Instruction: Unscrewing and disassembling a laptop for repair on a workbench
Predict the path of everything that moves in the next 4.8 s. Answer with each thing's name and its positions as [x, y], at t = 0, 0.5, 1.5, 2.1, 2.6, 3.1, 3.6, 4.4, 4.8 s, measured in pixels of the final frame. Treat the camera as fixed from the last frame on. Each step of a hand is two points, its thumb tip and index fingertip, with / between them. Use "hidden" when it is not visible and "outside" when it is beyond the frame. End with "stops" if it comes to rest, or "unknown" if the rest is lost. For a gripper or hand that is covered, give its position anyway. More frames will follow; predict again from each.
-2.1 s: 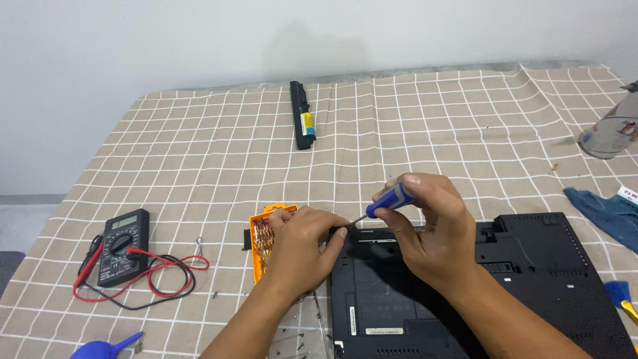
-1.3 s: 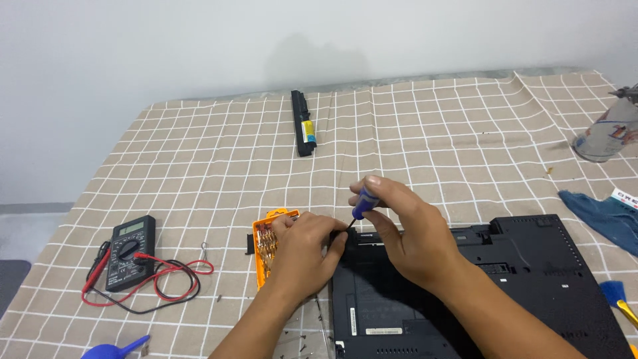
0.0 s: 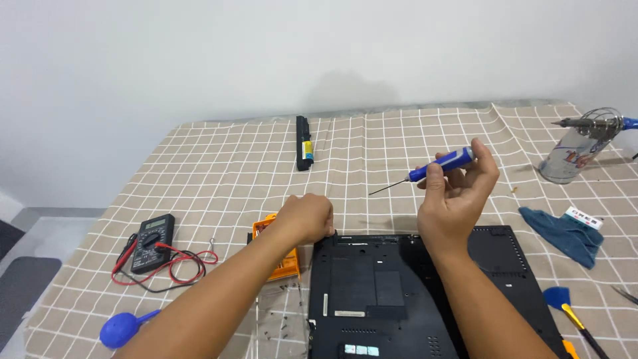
blue and grey screwdriver: [429, 171] [447, 172] [447, 172] [440, 175] [439, 177] [440, 175] [441, 178] [451, 170] [423, 307]
left hand: [330, 231]/[324, 226] [326, 215]/[325, 210] [371, 241]/[374, 232] [377, 247]/[375, 244] [377, 246]/[377, 243] [390, 311]/[392, 310] [392, 338]/[391, 340] outside/[386, 344] outside/[385, 345]
right hand: [438, 164]/[479, 144] [459, 166]/[500, 151] [458, 165]/[497, 151] [453, 167]/[491, 152] [453, 168]/[490, 153] [452, 168]/[485, 152] [453, 170]/[488, 155] [466, 155]/[521, 127] [428, 317]/[447, 280]

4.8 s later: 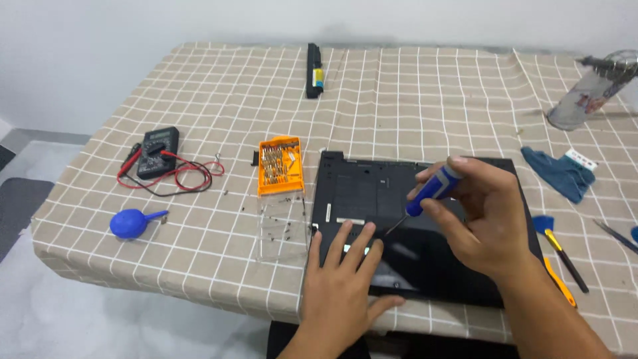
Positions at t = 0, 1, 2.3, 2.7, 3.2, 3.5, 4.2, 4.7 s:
blue and grey screwdriver: [426, 195] [399, 218] [407, 222] [404, 220] [403, 221] [400, 219] [401, 216] [394, 221]
left hand: [403, 299]/[380, 243] [397, 298]/[384, 252] [393, 292]/[393, 267] stops
right hand: [428, 207]/[455, 165] [400, 207]/[404, 193] [403, 190]/[438, 194] [398, 194]/[431, 194] [404, 193]/[428, 197] [408, 194]/[423, 195] [407, 190]/[422, 188] [384, 195]/[415, 194]

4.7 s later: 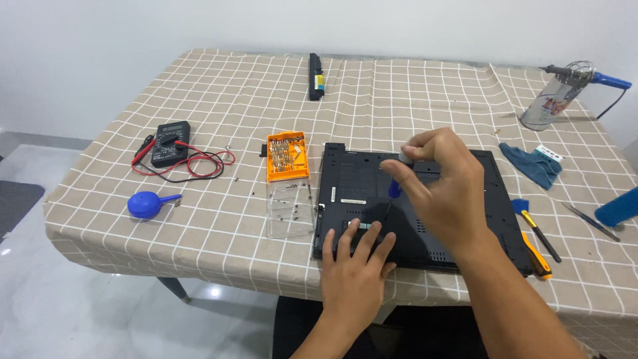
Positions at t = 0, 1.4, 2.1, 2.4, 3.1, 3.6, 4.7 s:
blue and grey screwdriver: [396, 183] [434, 184] [574, 210] [576, 223] [558, 231] [343, 178] [282, 172]
left hand: [391, 262]/[392, 237] [306, 190]/[306, 183] [307, 198]/[307, 193] [308, 199]/[309, 186] [306, 202]/[306, 199] [299, 193]/[303, 188] [298, 203]/[302, 193]
right hand: [387, 162]/[413, 159] [450, 177]/[475, 168] [625, 205]/outside [631, 221]/outside [615, 233]/[609, 225] [356, 185]/[375, 174] [285, 181]/[284, 165]

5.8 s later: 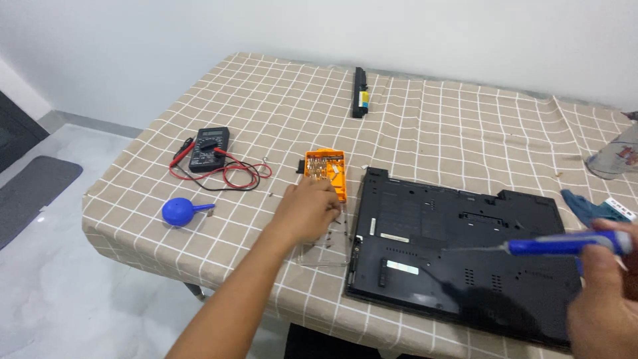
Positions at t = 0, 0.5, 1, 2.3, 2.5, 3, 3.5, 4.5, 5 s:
blue and grey screwdriver: [543, 245] outside outside outside outside outside [628, 284] [589, 249] [606, 245]
left hand: [336, 213]/[339, 212] [350, 208]/[351, 206] [504, 264]/[506, 268] [525, 281]/[531, 277] [524, 279]/[534, 273] [521, 282]/[547, 271] [519, 282]/[546, 264] [492, 261]/[492, 208] [489, 265]/[506, 206]

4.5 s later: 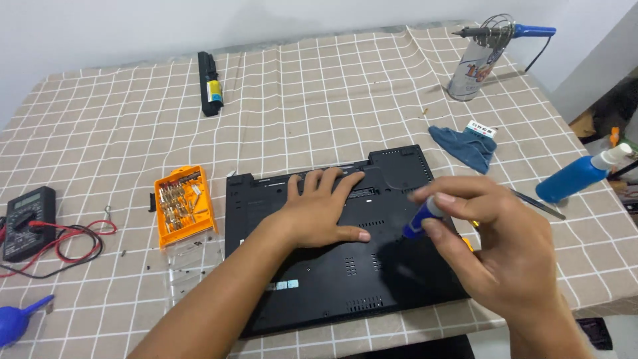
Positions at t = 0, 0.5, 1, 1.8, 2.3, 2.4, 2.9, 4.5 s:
blue and grey screwdriver: [419, 220] [429, 212] [443, 221] [427, 216] [424, 223] stops
left hand: [371, 236]/[363, 175] [370, 240]/[374, 169] [372, 239]/[374, 160] [393, 212]/[369, 160] [393, 211]/[369, 161] [393, 212]/[369, 161] [392, 211]/[369, 161] [389, 208]/[369, 155]
right hand: [427, 222]/[446, 210] [442, 205]/[457, 200] [439, 206]/[478, 207] [435, 201]/[455, 205] [426, 200]/[450, 207] [422, 201]/[450, 205] [421, 203]/[440, 203] [430, 206]/[451, 199]

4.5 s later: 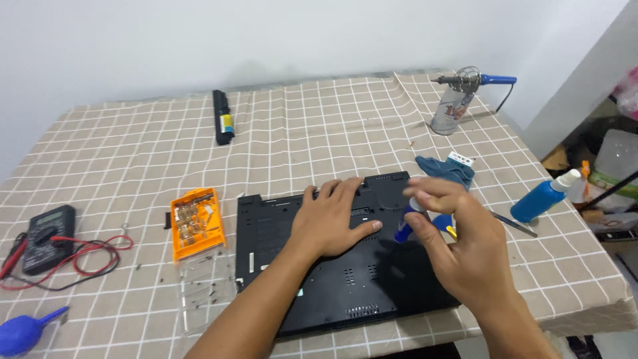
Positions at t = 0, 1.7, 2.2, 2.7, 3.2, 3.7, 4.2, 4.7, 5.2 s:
blue and grey screwdriver: [406, 226] hidden hidden [431, 303] [431, 327] [422, 327] [381, 315] [358, 315] [348, 315]
left hand: [380, 223]/[362, 178] [234, 292]/[230, 280] [222, 282]/[219, 281] [290, 333]/[293, 337] [311, 340]/[314, 349] [311, 339]/[315, 349] [320, 325]/[323, 330] [324, 324]/[326, 325] [325, 324]/[325, 324]

